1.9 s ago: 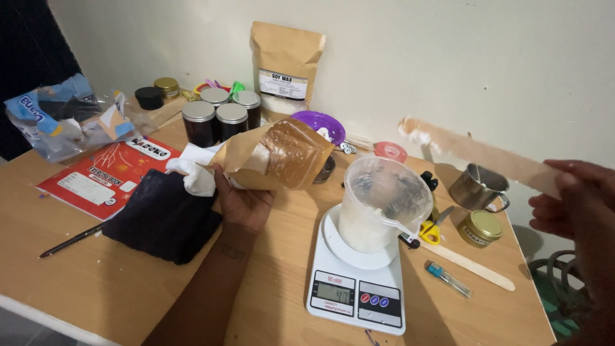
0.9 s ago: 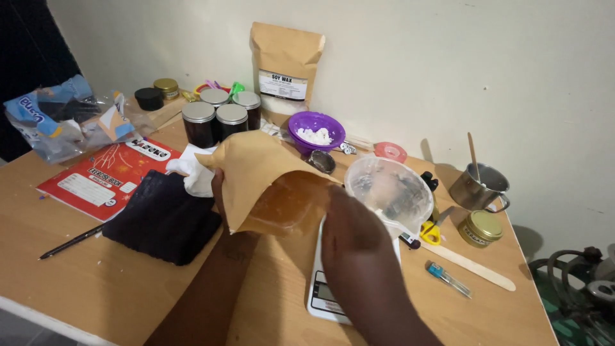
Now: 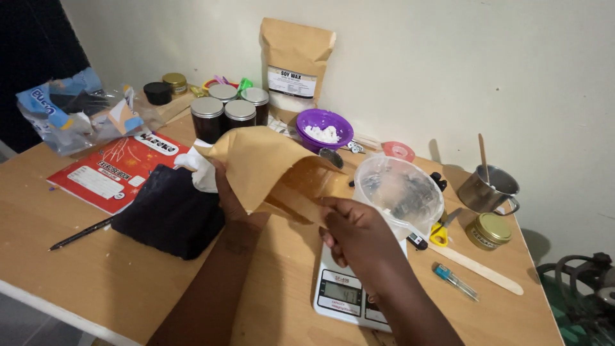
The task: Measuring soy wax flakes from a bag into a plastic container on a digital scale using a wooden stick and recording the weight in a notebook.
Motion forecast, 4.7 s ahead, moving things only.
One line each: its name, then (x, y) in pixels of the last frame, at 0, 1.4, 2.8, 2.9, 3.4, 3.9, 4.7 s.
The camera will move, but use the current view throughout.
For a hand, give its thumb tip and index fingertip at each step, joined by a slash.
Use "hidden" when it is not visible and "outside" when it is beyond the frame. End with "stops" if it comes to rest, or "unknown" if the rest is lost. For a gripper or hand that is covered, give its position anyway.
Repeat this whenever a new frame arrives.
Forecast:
open kraft soy wax bag: (269, 169) (273, 167) (284, 155) stops
flat wooden stick: (300, 204) (325, 186) (446, 186) (444, 192) (442, 188) (445, 186) (450, 184)
left hand: (220, 164)/(250, 146) (212, 160)/(247, 146) (233, 160)/(251, 148) stops
right hand: (328, 214)/(307, 207) (375, 194)/(358, 188) (501, 187)/(490, 188) (495, 191)/(481, 190) (497, 186)/(486, 185) (502, 186)/(497, 183) (508, 181)/(503, 177)

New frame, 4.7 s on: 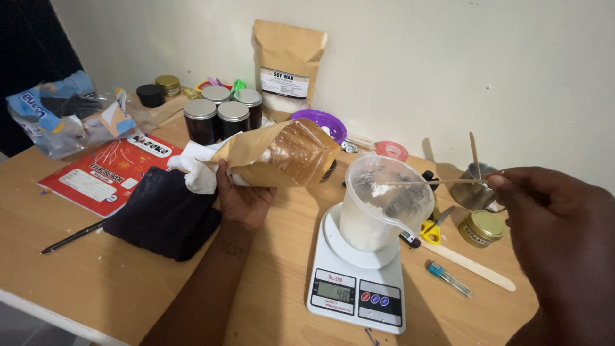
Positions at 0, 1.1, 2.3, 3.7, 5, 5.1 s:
flat wooden stick: (437, 182) (341, 168) (334, 175) (431, 193) (448, 179) (450, 178)
right hand: (493, 178)/(489, 174) (391, 185)/(378, 183) (392, 182)/(374, 189) (480, 191)/(477, 186) (513, 182)/(512, 177) (519, 178)/(517, 174)

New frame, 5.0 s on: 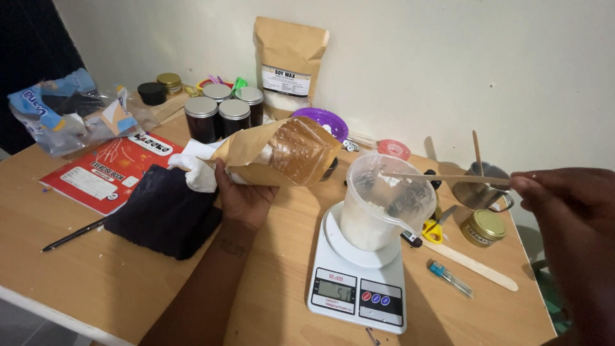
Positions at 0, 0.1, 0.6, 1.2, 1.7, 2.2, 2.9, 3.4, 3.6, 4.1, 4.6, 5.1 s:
open kraft soy wax bag: (277, 154) (277, 155) (277, 154) (280, 158) (282, 162) (283, 156) (287, 158) (288, 163) (288, 163) (288, 163) (289, 164) (283, 155)
flat wooden stick: (452, 178) (454, 177) (476, 154) (392, 162) (361, 175) (467, 171) (418, 198) (415, 204) (419, 205) (429, 200) (410, 203) (426, 198)
left hand: (220, 160)/(246, 144) (220, 159)/(245, 145) (222, 159)/(247, 146) (226, 159)/(253, 143) (227, 158)/(255, 141) (227, 157)/(253, 145) (236, 158)/(255, 152) (241, 156)/(257, 150) (243, 156)/(257, 149) (242, 156)/(255, 150) (244, 157)/(258, 150) (231, 159)/(248, 151)
right hand: (518, 181)/(517, 176) (524, 177)/(522, 173) (586, 170)/(566, 176) (476, 167)/(474, 170) (413, 187)/(412, 184) (567, 168)/(556, 169) (457, 182)/(445, 194) (455, 181)/(443, 185) (461, 187)/(443, 196) (487, 186)/(466, 188) (455, 189)/(436, 194) (491, 187)/(476, 192)

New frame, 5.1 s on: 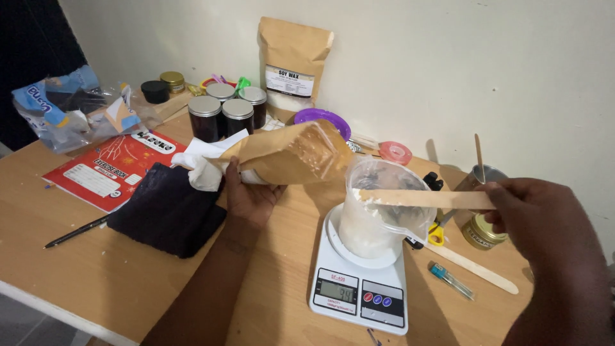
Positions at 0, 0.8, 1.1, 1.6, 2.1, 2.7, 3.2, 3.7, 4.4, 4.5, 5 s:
open kraft soy wax bag: (287, 155) (287, 156) (285, 158) (288, 159) (293, 165) (295, 165) (295, 166) (292, 162) (283, 152) stops
flat wooden stick: (430, 199) (413, 165) (371, 164) (439, 174) (424, 214) (414, 204) (415, 198) (423, 191) (470, 159) (470, 159) (366, 175)
left hand: (236, 157)/(252, 150) (232, 156)/(256, 145) (231, 156)/(255, 144) (237, 155)/(259, 144) (249, 156)/(263, 151) (250, 156)/(264, 149) (252, 156)/(264, 151) (247, 156)/(260, 150) (228, 157)/(254, 146) stops
right hand: (496, 189)/(480, 194) (496, 166)/(482, 161) (431, 186)/(423, 179) (520, 169)/(511, 166) (458, 194)/(445, 199) (454, 183)/(436, 188) (461, 182)/(442, 178) (483, 179)/(464, 180) (578, 166)/(561, 163) (572, 167)/(561, 163) (423, 195)/(409, 193)

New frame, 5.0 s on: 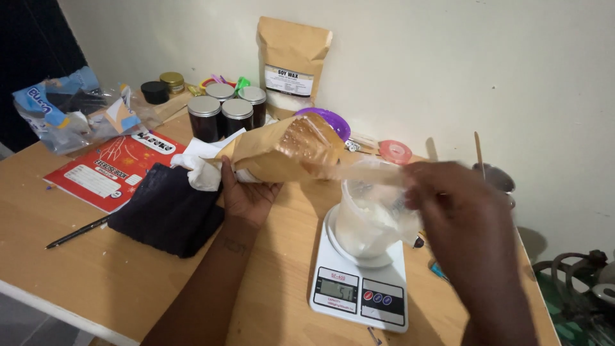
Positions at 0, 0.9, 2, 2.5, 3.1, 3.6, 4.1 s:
open kraft soy wax bag: (282, 152) (288, 161) (290, 164) (292, 164) (282, 154) stops
flat wooden stick: (363, 174) (427, 207) (407, 206) (403, 191) (471, 176) (498, 160) (419, 162)
left hand: (226, 158)/(250, 147) (240, 157)/(251, 150) (248, 156)/(259, 151) (249, 157)/(261, 149) (231, 157)/(251, 148) stops
right hand: (420, 194)/(406, 192) (456, 196)/(448, 191) (418, 192)/(421, 208) (429, 185)/(421, 189) (530, 176)/(523, 163) (581, 174)/(572, 159) (468, 175)/(469, 155)

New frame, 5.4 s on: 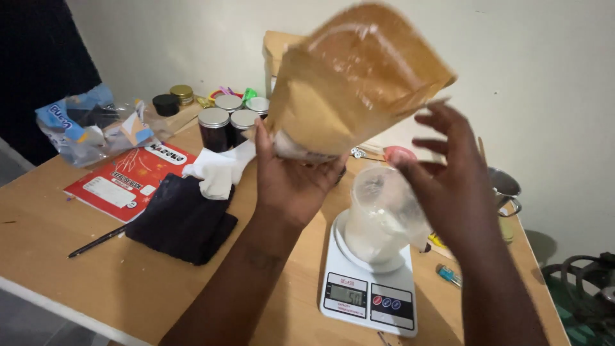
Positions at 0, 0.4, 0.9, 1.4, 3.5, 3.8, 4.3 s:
open kraft soy wax bag: (348, 85) (426, 25) (470, 75) (451, 112) (418, 125) stops
flat wooden stick: hidden hidden outside (427, 38) hidden hidden hidden
clear plastic measuring jug: (382, 214) (382, 214) (382, 214) (382, 214) (351, 200) (332, 195) (332, 195)
white digital kitchen scale: (369, 276) (369, 276) (369, 276) (369, 276) (334, 262) (313, 256) (313, 256)
left hand: (258, 120)/(308, 113) (341, 49)/(396, 75) (383, 89)/(394, 107) (313, 144)/(317, 172) (266, 232)/(298, 226) (219, 203)/(229, 202) (108, 172)/(71, 177)
right hand: (390, 154)/(428, 105) (456, 51)/(453, 57) (494, 98)/(506, 84) (487, 118)/(485, 103) (377, 292)/(380, 265) (351, 277)/(360, 252) (155, 275)/(150, 265)

